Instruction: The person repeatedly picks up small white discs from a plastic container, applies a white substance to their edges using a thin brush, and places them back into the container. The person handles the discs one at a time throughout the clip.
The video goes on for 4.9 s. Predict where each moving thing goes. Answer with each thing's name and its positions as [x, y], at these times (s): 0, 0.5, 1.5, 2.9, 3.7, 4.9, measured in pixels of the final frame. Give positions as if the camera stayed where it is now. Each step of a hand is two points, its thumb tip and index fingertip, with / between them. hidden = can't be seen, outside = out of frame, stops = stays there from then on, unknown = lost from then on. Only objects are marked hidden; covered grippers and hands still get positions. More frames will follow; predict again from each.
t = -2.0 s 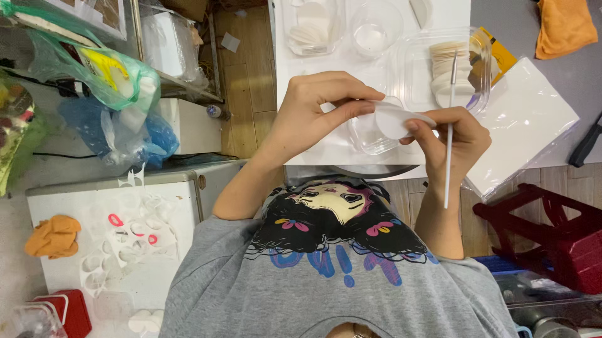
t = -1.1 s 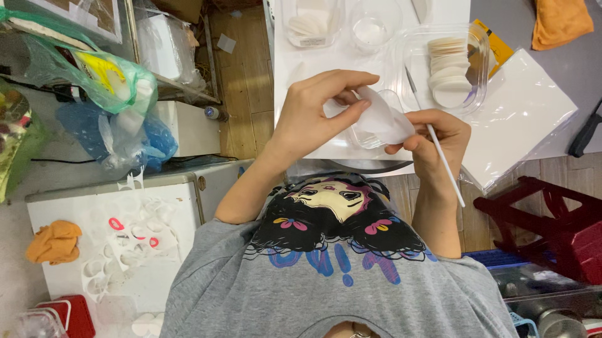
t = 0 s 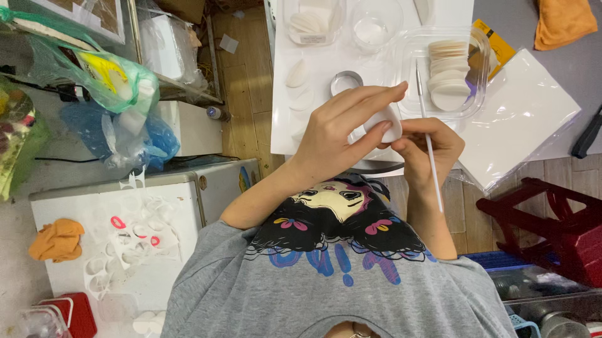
thin white brush: [429, 139] [425, 138] [444, 152] [473, 175] [454, 190] [423, 160]
folded white disc: [386, 124] [391, 151] [382, 138] [351, 152] [350, 139] hidden
left hand: [385, 123]/[403, 86] [375, 135]/[398, 119] [370, 160]/[373, 127] [325, 154]/[346, 143] [333, 145]/[349, 124] [327, 128]/[350, 102]
right hand: [395, 137]/[400, 126] [431, 147]/[407, 148] [407, 139]/[409, 125] [454, 197]/[417, 166] [394, 178]/[397, 149] [380, 154]/[374, 140]

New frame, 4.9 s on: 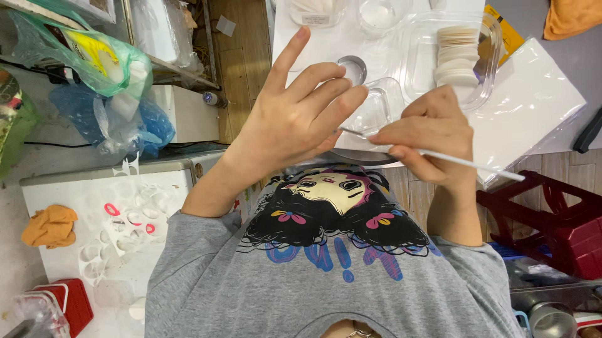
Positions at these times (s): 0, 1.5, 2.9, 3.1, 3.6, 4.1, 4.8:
thin white brush: [431, 153] [531, 165] [503, 142] [498, 139] [499, 144] [510, 141] [446, 127]
folded white disc: hidden [511, 135] [482, 118] [476, 116] [477, 119] [481, 115] [394, 97]
left hand: [331, 118]/[356, 90] [472, 76]/[468, 73] outside outside outside outside [375, 106]/[368, 109]
right hand: [386, 146]/[379, 131] [520, 146]/[520, 149] [490, 124]/[491, 127] [487, 122]/[487, 126] [485, 125]/[485, 129] [490, 119]/[495, 124] [402, 110]/[414, 108]

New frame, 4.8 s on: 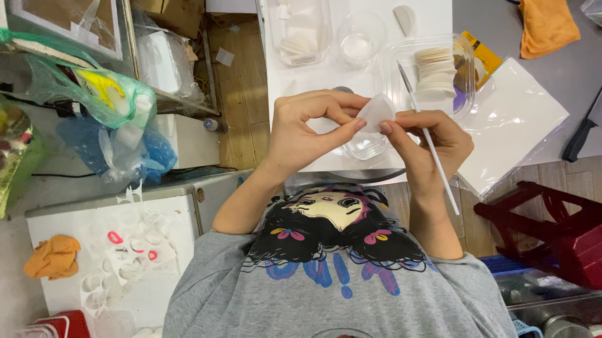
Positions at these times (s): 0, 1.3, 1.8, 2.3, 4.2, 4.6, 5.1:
thin white brush: [428, 138] [425, 135] [418, 145] [416, 140] [454, 168] stops
folded white disc: [376, 113] [380, 112] [370, 129] [366, 132] [311, 85] stops
left hand: [359, 121]/[352, 125] [367, 125]/[360, 124] [360, 129]/[352, 112] [361, 132]/[336, 108] [278, 36]/[279, 24] [283, 52]/[277, 42] [283, 62]/[281, 43]
right hand: [386, 124]/[397, 121] [384, 120]/[396, 118] [381, 136]/[391, 132] [370, 142]/[386, 128] [455, 151]/[439, 128] [455, 152]/[438, 131] [451, 152]/[435, 133]

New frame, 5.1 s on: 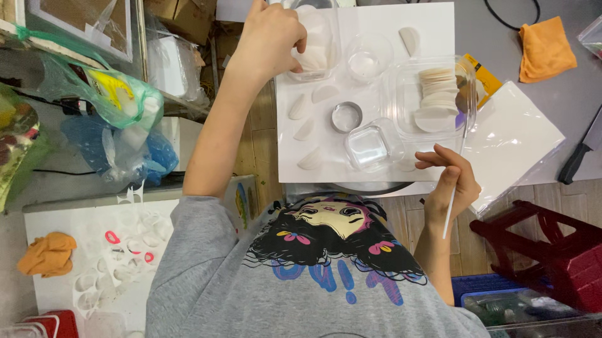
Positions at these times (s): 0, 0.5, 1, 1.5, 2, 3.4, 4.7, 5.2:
thin white brush: [456, 178] [455, 179] [455, 173] [452, 176] [452, 174] [428, 154] [490, 168] [489, 167]
folded white disc: hidden hidden hidden hidden hidden [370, 152] [486, 136] [470, 136]
left hand: [296, 71]/[296, 54] [295, 53]/[302, 48] [297, 56]/[303, 48] [302, 53]/[302, 50] [303, 50]/[306, 47] [351, 120]/[347, 103] [419, 112]/[432, 109] [424, 110]/[420, 105]
right hand: [454, 167]/[439, 147] [453, 165]/[437, 146] [451, 161]/[435, 145] [450, 162]/[433, 145] [448, 161]/[432, 145] [387, 148]/[392, 141] [482, 147]/[482, 149] [474, 141]/[478, 144]

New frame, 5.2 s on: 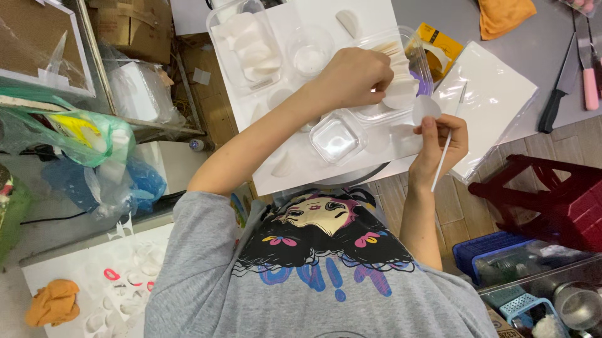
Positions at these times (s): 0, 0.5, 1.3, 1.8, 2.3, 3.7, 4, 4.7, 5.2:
thin white brush: [450, 137] [449, 135] [451, 138] [452, 140] [450, 136] [458, 132] [456, 132] [456, 132] [432, 143]
folded white disc: [426, 110] [425, 108] [431, 110] [432, 111] [412, 121] [453, 103] [452, 103] [450, 103] [392, 120]
left hand: [378, 93]/[373, 89] [386, 98]/[374, 87] [389, 101]/[410, 77] [390, 93]/[401, 77] [381, 99]/[387, 88] [387, 86]/[391, 79] [389, 79]/[384, 79] [388, 86]/[391, 80] [364, 89]/[367, 81]
right hand: [430, 114]/[435, 116] [428, 114]/[433, 115] [434, 120]/[437, 120] [435, 120]/[438, 120] [414, 119]/[421, 115] [449, 111]/[447, 112] [448, 110]/[446, 111] [449, 104]/[445, 106] [398, 122]/[404, 119]

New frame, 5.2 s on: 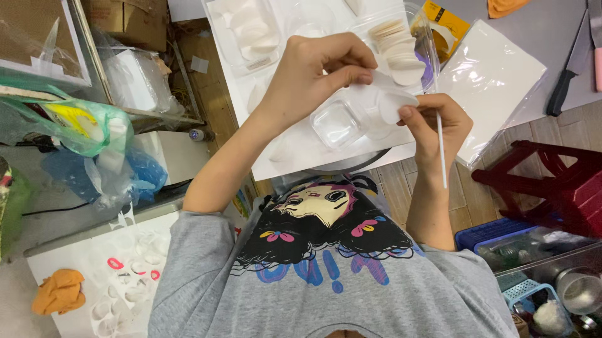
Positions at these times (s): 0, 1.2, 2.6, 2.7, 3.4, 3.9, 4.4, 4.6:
thin white brush: [439, 130] [422, 130] [404, 163] [396, 165] [377, 114] [406, 185] [412, 182] [414, 199]
folded white disc: [397, 106] [382, 149] [343, 153] [339, 156] [268, 152] [312, 161] [310, 163] [316, 153]
left hand: [368, 72]/[371, 63] [362, 140]/[377, 128] [332, 176]/[325, 135] [326, 180]/[325, 139] [244, 163]/[268, 141] [280, 164]/[313, 153] [280, 163]/[311, 152] [286, 157]/[314, 144]
right hand: [404, 108]/[410, 104] [406, 141]/[398, 135] [342, 179]/[362, 167] [334, 181]/[351, 172] [341, 118]/[358, 115] [384, 219]/[368, 175] [365, 194]/[363, 161] [384, 204]/[371, 156]

